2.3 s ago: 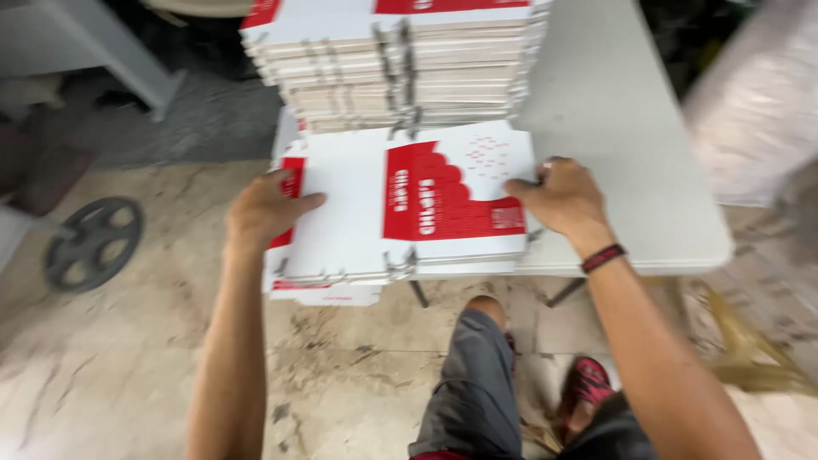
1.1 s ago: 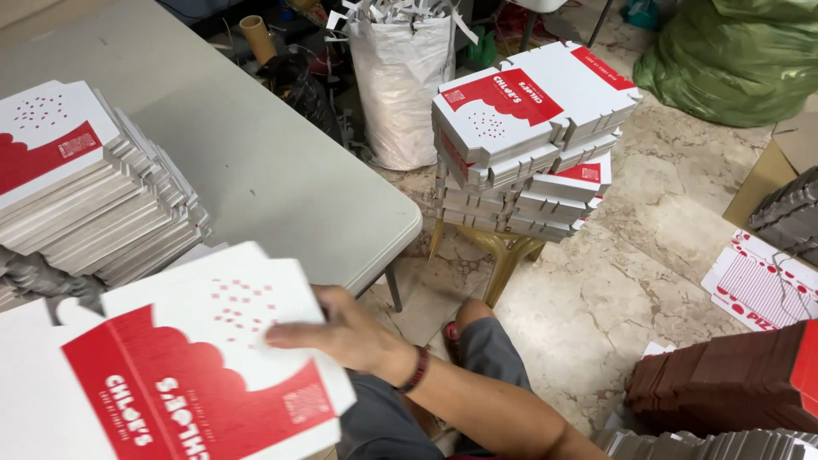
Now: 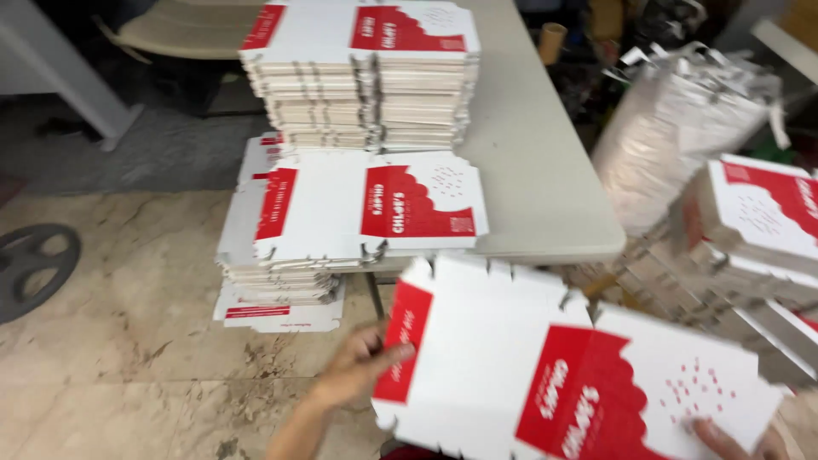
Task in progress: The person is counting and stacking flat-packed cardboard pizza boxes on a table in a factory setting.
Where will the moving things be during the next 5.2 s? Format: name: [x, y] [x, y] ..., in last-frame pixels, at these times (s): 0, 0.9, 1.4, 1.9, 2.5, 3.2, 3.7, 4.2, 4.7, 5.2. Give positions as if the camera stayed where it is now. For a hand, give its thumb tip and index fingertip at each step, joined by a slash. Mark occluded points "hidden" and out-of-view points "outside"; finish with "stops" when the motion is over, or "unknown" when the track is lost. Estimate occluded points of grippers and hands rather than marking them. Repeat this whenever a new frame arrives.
bundle of flat red-and-white pizza boxes: [562, 377] [357, 166] [359, 195] [519, 299] [502, 387] [499, 405] [511, 419] [507, 434] [523, 429] [524, 425]
left hand: [407, 348]/[414, 336] [279, 183]/[253, 168] [327, 232]/[297, 185] [471, 372]/[469, 366] [430, 364]/[432, 362] [517, 353]/[491, 370] [510, 330]/[506, 350] [467, 321]/[457, 359] [442, 325]/[437, 368] [442, 331]/[435, 370]

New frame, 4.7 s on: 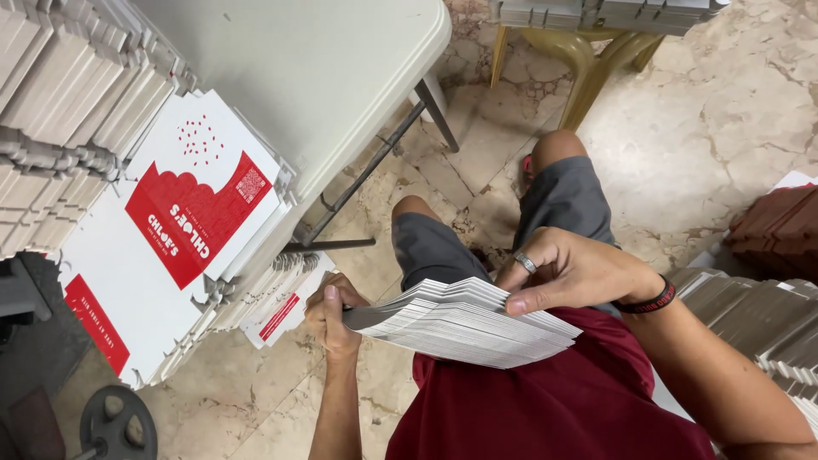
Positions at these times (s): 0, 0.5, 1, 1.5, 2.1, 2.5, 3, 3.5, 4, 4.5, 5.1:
bundle of flat red-and-white pizza boxes: [454, 326] [455, 318] [458, 313] [457, 307] [457, 307] [452, 308] [448, 307] [442, 304] stops
left hand: [329, 289]/[366, 316] [333, 293]/[367, 318] [335, 292]/[369, 316] [338, 292]/[372, 315] [336, 297]/[369, 320] [339, 295]/[372, 318] [338, 294]/[371, 316] [342, 291]/[366, 314] stops
right hand: [500, 321]/[481, 317] [508, 295]/[469, 289] [499, 319]/[466, 282] [506, 333]/[460, 288] [497, 327]/[457, 283] [486, 288]/[452, 281] [493, 330]/[459, 280] [489, 310]/[451, 267] [480, 302]/[456, 262] [479, 333]/[447, 274] [476, 284]/[438, 280]

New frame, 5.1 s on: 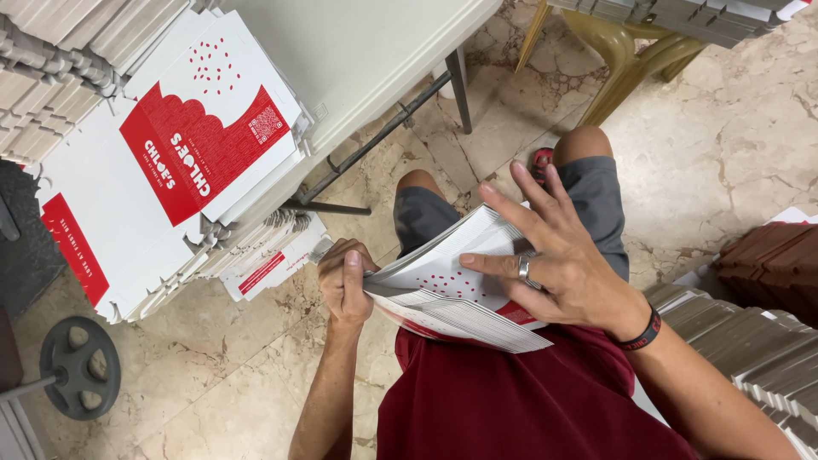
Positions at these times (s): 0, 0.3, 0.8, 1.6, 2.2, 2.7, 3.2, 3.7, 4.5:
bundle of flat red-and-white pizza boxes: [450, 284] [450, 283] [449, 288] [445, 288] [432, 290] [424, 291] [421, 290] [434, 289] [450, 306]
left hand: [357, 255]/[374, 280] [356, 254]/[373, 279] [355, 255]/[374, 278] [357, 252]/[378, 274] [362, 242]/[377, 269] [360, 245]/[379, 268] [360, 246]/[374, 272] [361, 248]/[377, 270] [472, 296]/[455, 261]
right hand: [498, 269]/[461, 259] [483, 319]/[465, 258] [479, 271]/[454, 255] [468, 285]/[450, 261] [470, 303]/[454, 262] [466, 281]/[452, 256] [463, 282]/[437, 264] [457, 306]/[442, 266] [486, 260]/[492, 254]

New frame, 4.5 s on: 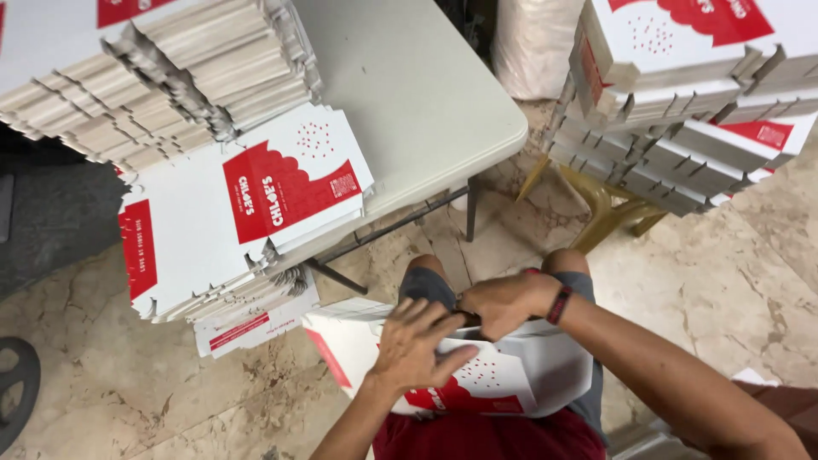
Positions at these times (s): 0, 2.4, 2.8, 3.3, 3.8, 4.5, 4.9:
bundle of flat red-and-white pizza boxes: [454, 362] [403, 49] [394, 37] stops
right hand: [489, 329]/[496, 322] [445, 55]/[492, 66] [399, 114]/[417, 121] [328, 147]/[360, 149] [332, 144]/[361, 137] [332, 145]/[362, 134] [332, 151]/[361, 134]

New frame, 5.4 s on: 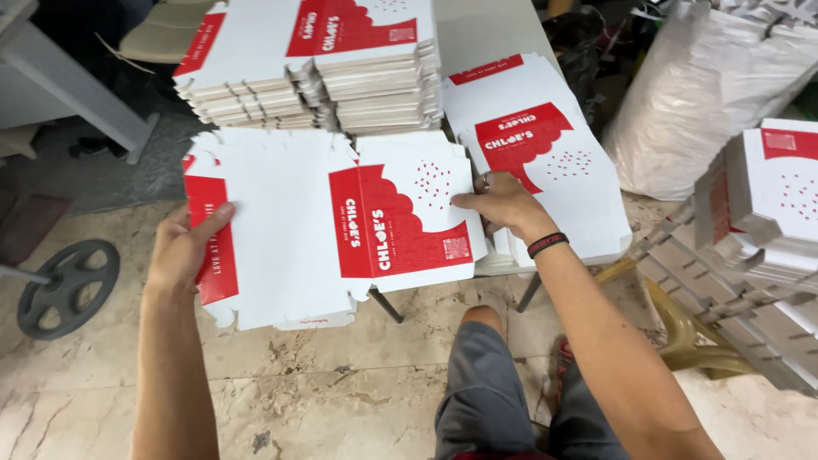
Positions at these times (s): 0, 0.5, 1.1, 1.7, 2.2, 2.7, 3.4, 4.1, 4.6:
bundle of flat red-and-white pizza boxes: [335, 224] [291, 193] [311, 209] [546, 275] [579, 299] [629, 335] [405, 271] [435, 285] [333, 196]
left hand: [234, 206]/[228, 206] [194, 232]/[175, 191] [219, 232]/[210, 209] [309, 182]/[292, 121] [421, 274]/[411, 232] [271, 205]/[283, 233] [472, 328]/[482, 311] [315, 223]/[288, 201] [214, 228]/[215, 210]
right hand: [452, 201]/[475, 190] [457, 182]/[456, 162] [435, 196]/[443, 155] [699, 365]/[699, 341] unknown

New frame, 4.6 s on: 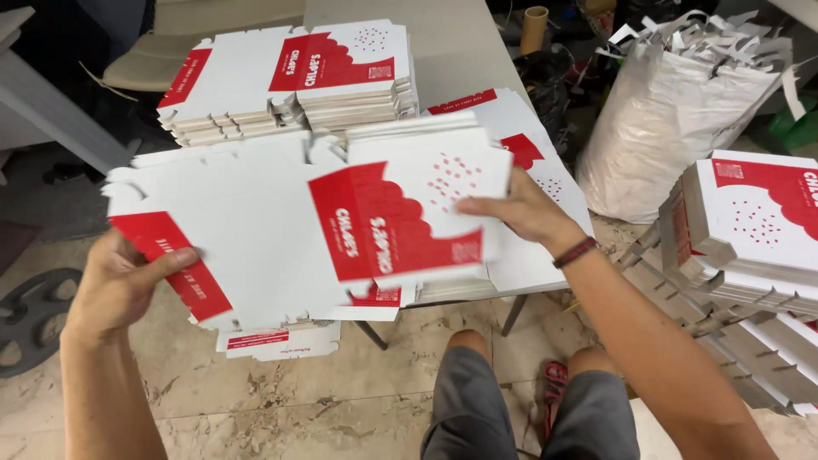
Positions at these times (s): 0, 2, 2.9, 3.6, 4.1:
bundle of flat red-and-white pizza boxes: [313, 224] outside outside outside outside
left hand: [189, 256]/[190, 238] [400, 456]/[386, 427] [485, 363]/[489, 343] [475, 356]/[479, 375] [447, 369]/[453, 409]
right hand: [459, 211]/[453, 174] [680, 422]/[657, 359] [491, 396]/[535, 401] [487, 410]/[514, 406] outside

